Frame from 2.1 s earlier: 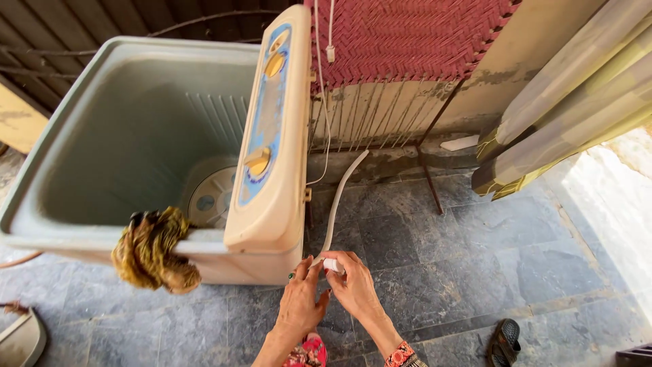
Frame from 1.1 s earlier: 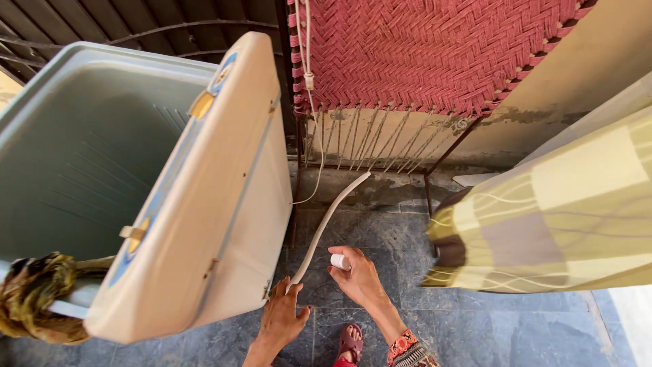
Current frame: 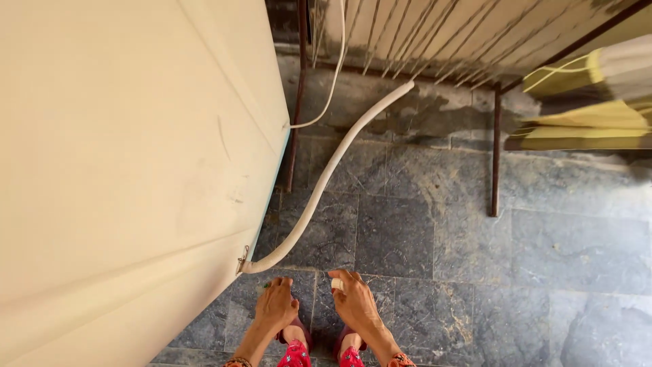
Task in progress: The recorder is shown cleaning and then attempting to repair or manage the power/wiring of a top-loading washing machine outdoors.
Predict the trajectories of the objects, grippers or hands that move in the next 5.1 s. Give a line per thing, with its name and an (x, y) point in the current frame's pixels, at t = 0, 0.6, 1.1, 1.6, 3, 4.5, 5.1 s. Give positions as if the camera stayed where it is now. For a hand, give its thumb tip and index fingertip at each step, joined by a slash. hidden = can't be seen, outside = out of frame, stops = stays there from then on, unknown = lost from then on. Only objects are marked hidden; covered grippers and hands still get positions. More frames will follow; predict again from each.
white drain hose: (323, 181) (323, 181) (352, 232) (357, 244) (371, 233) (249, 235) (261, 241)
small white hose cap: (337, 284) (319, 285) (320, 278) hidden hidden hidden hidden
left hand: (296, 300)/(288, 280) (273, 286)/(269, 252) (290, 300)/(288, 281) (303, 288)/(292, 295) (339, 270)/(323, 237) outside outside
right hand: (339, 289)/(332, 273) (319, 291)/(313, 277) (307, 277)/(320, 273) (321, 268)/(327, 266) (343, 240)/(360, 253) unknown

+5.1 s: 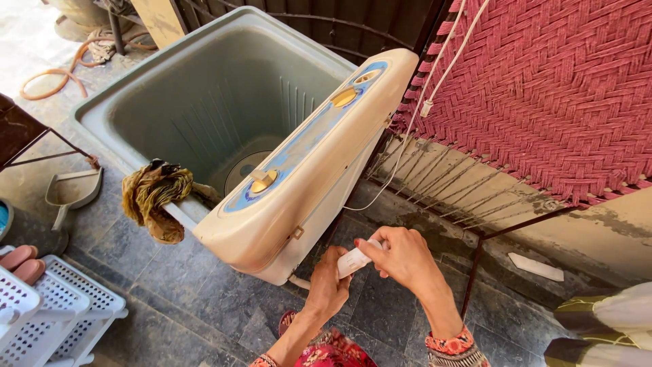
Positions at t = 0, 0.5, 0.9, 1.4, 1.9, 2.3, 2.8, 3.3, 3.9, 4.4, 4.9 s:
white drain hose: (342, 269) (341, 266) (334, 271) (334, 270) (334, 275) (334, 270) (331, 269) (334, 270) (331, 267) (323, 262) (335, 271)
small white hose cap: (375, 246) (360, 243) (350, 247) (348, 247) (343, 253) (344, 245) (341, 243) (338, 245) (331, 244) (328, 243) (326, 252)
left hand: (346, 271)/(343, 255) (341, 267)/(339, 256) (333, 273)/(331, 260) (335, 272)/(331, 258) (342, 284)/(337, 266) (340, 275)/(333, 259) (339, 275)/(332, 258) (340, 275)/(334, 255) (334, 274)/(329, 254) (324, 266)/(315, 253) (332, 277)/(310, 252)
right hand: (360, 247)/(370, 250) (350, 248)/(356, 234) (345, 256)/(348, 223) (335, 242)/(354, 224) (337, 269)/(331, 244) (325, 269)/(335, 220) (333, 262)/(340, 226) (319, 259)/(349, 238) (313, 257)/(340, 235) (311, 260)/(327, 234) (314, 263)/(328, 241)

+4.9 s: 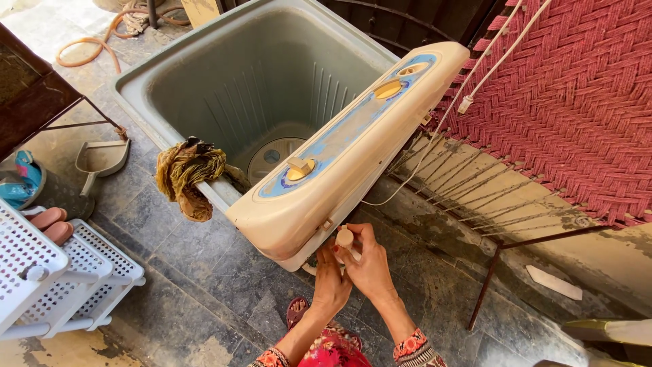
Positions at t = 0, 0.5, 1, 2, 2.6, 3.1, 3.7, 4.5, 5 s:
white drain hose: (344, 259) (346, 260) (341, 262) (344, 259) (352, 250) (359, 232) stops
small white hose cap: (344, 238) (340, 236) (346, 246) (338, 237) (333, 223) stops
left hand: (349, 263)/(329, 236) (338, 267)/(322, 237) (347, 262)/(337, 238) (334, 269)/(325, 245) (337, 266)/(328, 243) (366, 268)/(359, 254) (415, 249)/(411, 225) (436, 171)/(441, 149) (443, 135)/(448, 113)
right hand: (336, 246)/(351, 226) (338, 246)/(341, 226) (340, 256)/(345, 231) (336, 247)/(341, 229) (349, 259)/(353, 237) (389, 266)/(391, 249) (424, 246)/(425, 232) (430, 171)/(433, 159) (441, 140)/(440, 130)

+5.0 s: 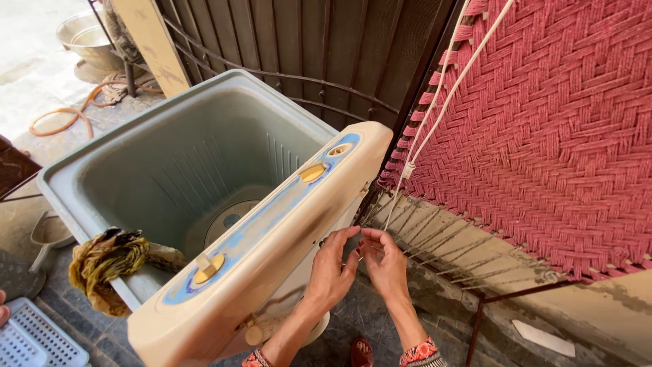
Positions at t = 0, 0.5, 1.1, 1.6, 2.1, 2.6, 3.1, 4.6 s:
white power cord: (437, 94) (437, 94) (475, 74) (514, 63) (631, 23) outside outside (524, 61)
left hand: (353, 252)/(356, 227) (396, 188)/(394, 165) (470, 98)/(466, 62) (514, 78)/(533, 34) (626, 45)/outside outside outside (490, 88)/(491, 80)
right hand: (364, 246)/(364, 233) (414, 164)/(430, 151) (458, 82)/(496, 58) (490, 104)/(506, 77) (560, 114)/(593, 77) (621, 79)/outside (597, 38)/outside outside

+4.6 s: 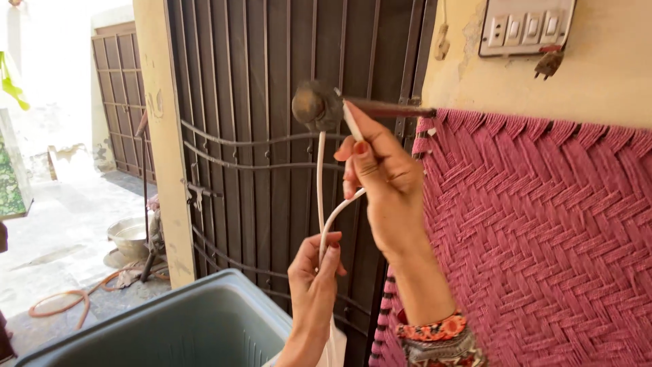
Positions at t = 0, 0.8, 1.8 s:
white power cord: (326, 224) (294, 209) (268, 336)
left hand: (331, 245)/(338, 238) (303, 212)/(320, 226) (275, 339)/(286, 359)
right hand: (355, 141)/(348, 107) (319, 142)/(311, 160) outside/(286, 341)

